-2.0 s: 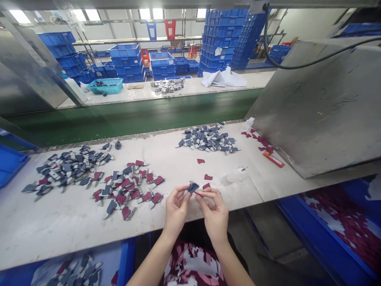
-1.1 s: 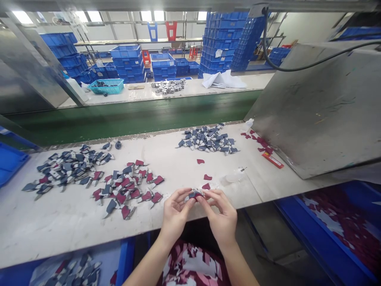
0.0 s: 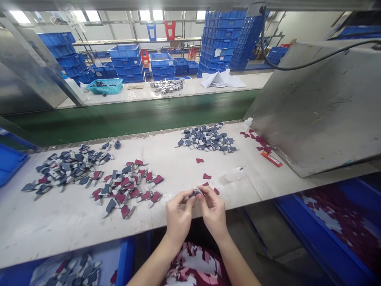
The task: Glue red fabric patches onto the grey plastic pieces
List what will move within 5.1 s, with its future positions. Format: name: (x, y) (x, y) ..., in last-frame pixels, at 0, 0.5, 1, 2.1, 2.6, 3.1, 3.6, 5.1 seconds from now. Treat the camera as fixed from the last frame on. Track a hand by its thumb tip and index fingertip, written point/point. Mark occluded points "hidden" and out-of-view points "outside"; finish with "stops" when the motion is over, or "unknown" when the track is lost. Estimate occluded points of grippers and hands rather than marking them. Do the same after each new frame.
clear glue bottle: (232, 175) (232, 175) (232, 175) (242, 185) (220, 195) (217, 192) (217, 191) (217, 196)
grey plastic piece: (195, 191) (195, 193) (194, 195) (161, 168) stops
red fabric patch: (197, 196) (197, 190) (196, 193) (161, 167) stops
grey plastic piece: hidden hidden hidden (180, 160) (193, 184) stops
left hand: (205, 194)/(205, 191) (203, 190)/(202, 186) (206, 195)/(202, 188) (182, 161)/(189, 155) (195, 187)/(195, 182) (197, 187)/(199, 184) stops
right hand: (205, 192)/(202, 188) (209, 187)/(200, 183) (205, 195)/(199, 184) (233, 183)/(245, 173) (217, 189)/(218, 186) (215, 187)/(216, 184) (215, 187)/(216, 184) (215, 189)/(217, 187)

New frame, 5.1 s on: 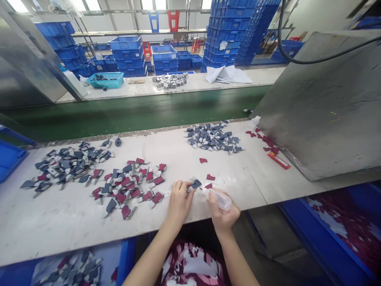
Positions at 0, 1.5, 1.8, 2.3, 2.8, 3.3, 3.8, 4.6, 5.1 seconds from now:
clear glue bottle: (220, 199) (221, 197) (224, 196) (220, 193) (236, 186) (244, 170) stops
red fabric patch: (203, 160) (203, 160) (203, 160) (203, 160) (203, 160) (203, 160) (205, 166) (208, 177) (202, 191)
grey plastic piece: (247, 111) (247, 111) (247, 111) (247, 111) (247, 111) (247, 111) (200, 110) hidden hidden
left hand: (199, 188)/(201, 185) (199, 188)/(201, 185) (199, 188)/(201, 185) (199, 188)/(201, 185) (194, 188)/(196, 181) (198, 120)/(197, 117) (207, 117)/(206, 113) (196, 189)/(197, 184) (209, 192)/(208, 184)
right hand: (219, 191)/(220, 189) (220, 190)/(220, 189) (224, 189)/(224, 188) (217, 187)/(219, 184) (239, 181)/(251, 184) (247, 171)/(266, 172) (208, 164)/(203, 162) (217, 175)/(215, 177) (215, 188)/(216, 190)

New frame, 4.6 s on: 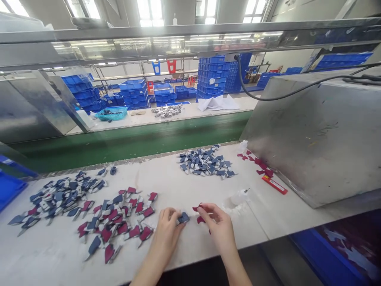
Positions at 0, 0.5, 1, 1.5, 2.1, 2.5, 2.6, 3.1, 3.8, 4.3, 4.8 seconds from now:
grey plastic piece: (183, 218) (190, 218) (190, 223) (191, 235) (190, 235) (184, 239) (184, 235) (182, 221) (178, 241) (182, 226) (174, 228)
red fabric patch: (197, 208) (188, 226) (189, 229) (189, 242) (191, 245) (187, 247) (187, 242) (182, 228) (181, 247) (182, 230) (178, 232)
left hand: (189, 223)/(190, 216) (196, 227)/(197, 217) (199, 234)/(197, 223) (201, 246)/(200, 231) (198, 248)/(198, 239) (196, 247)/(193, 229) (195, 244)/(193, 227) (190, 235)/(193, 219) (190, 241)/(198, 233) (188, 234)/(190, 219) (184, 230)/(182, 212)
right hand: (206, 206)/(207, 207) (202, 223)/(205, 224) (201, 229)/(204, 235) (200, 239)/(199, 235) (201, 237)/(198, 238) (197, 235)/(193, 236) (197, 234)/(191, 232) (191, 220)/(189, 217) (200, 231)/(188, 235) (195, 232)/(192, 217) (187, 232)/(186, 216)

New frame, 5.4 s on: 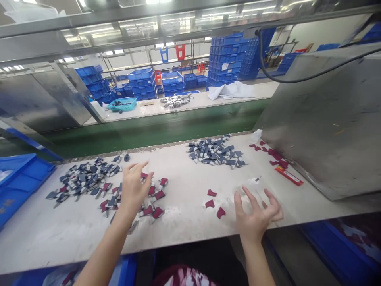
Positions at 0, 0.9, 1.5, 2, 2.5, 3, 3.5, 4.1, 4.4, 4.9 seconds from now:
clear glue bottle: (249, 188) (250, 209) (211, 212) (210, 211) (213, 212) (215, 216) (206, 212) (209, 214) (212, 213) (221, 213)
grey plastic piece: hidden (207, 204) (189, 200) stops
left hand: (161, 170)/(159, 161) (211, 204)/(216, 200) (193, 203)/(196, 200) (194, 204)/(196, 200) (193, 203)/(195, 201) (193, 203)/(195, 200) (193, 203)/(194, 197) stops
right hand: (244, 193)/(249, 187) (243, 200)/(260, 192) (211, 209)/(212, 203) (210, 207)/(211, 202) (213, 207)/(214, 202) (217, 210)/(216, 206) (207, 208)/(208, 203) (209, 208)/(208, 206) (214, 208)/(213, 207) (225, 206)/(224, 206)

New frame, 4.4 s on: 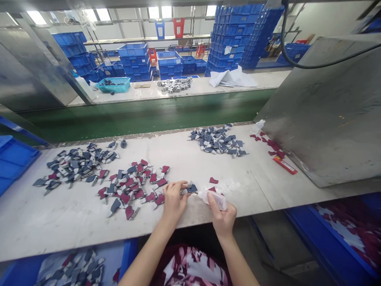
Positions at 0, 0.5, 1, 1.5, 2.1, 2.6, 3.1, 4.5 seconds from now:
clear glue bottle: (216, 199) (224, 199) (238, 173) stops
grey plastic piece: (192, 189) (191, 189) (192, 188) (192, 185) (202, 191) (203, 195) (203, 201) (203, 202)
red fabric patch: (223, 197) (223, 197) (223, 197) (223, 204) (211, 199) (203, 200) (207, 207) (204, 199)
left hand: (194, 190)/(196, 183) (194, 190)/(196, 182) (197, 189)/(198, 187) (198, 189)/(197, 184) (209, 197)/(205, 191) (212, 203)/(208, 196) (214, 208)/(208, 194) (210, 197)/(209, 196)
right hand: (217, 194)/(214, 193) (227, 193)/(226, 192) (239, 172)/(257, 168) (234, 216)/(230, 204) (223, 202)/(222, 203) (217, 200)/(216, 200) (219, 204)/(213, 195) (207, 203)/(211, 191)

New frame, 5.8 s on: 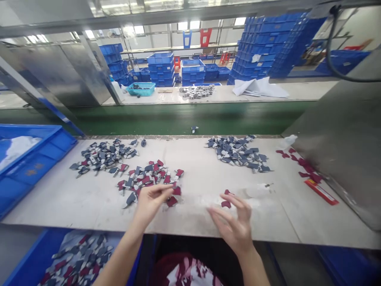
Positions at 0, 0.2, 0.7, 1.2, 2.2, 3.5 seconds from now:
clear glue bottle: (256, 191) (256, 191) (256, 191) (265, 214) (241, 219) (242, 219)
grey plastic piece: (195, 130) (195, 130) (195, 130) (204, 128) (216, 197) (215, 196)
left hand: (182, 190)/(181, 187) (148, 171)/(150, 172) (187, 135)/(181, 131) (195, 131)/(197, 130) (213, 201)/(217, 196) (214, 201)/(217, 196)
right hand: (223, 207)/(220, 208) (251, 199)/(260, 196) (243, 196)/(252, 186) (255, 203)/(268, 207) (236, 209)/(238, 206) (239, 209)/(240, 207)

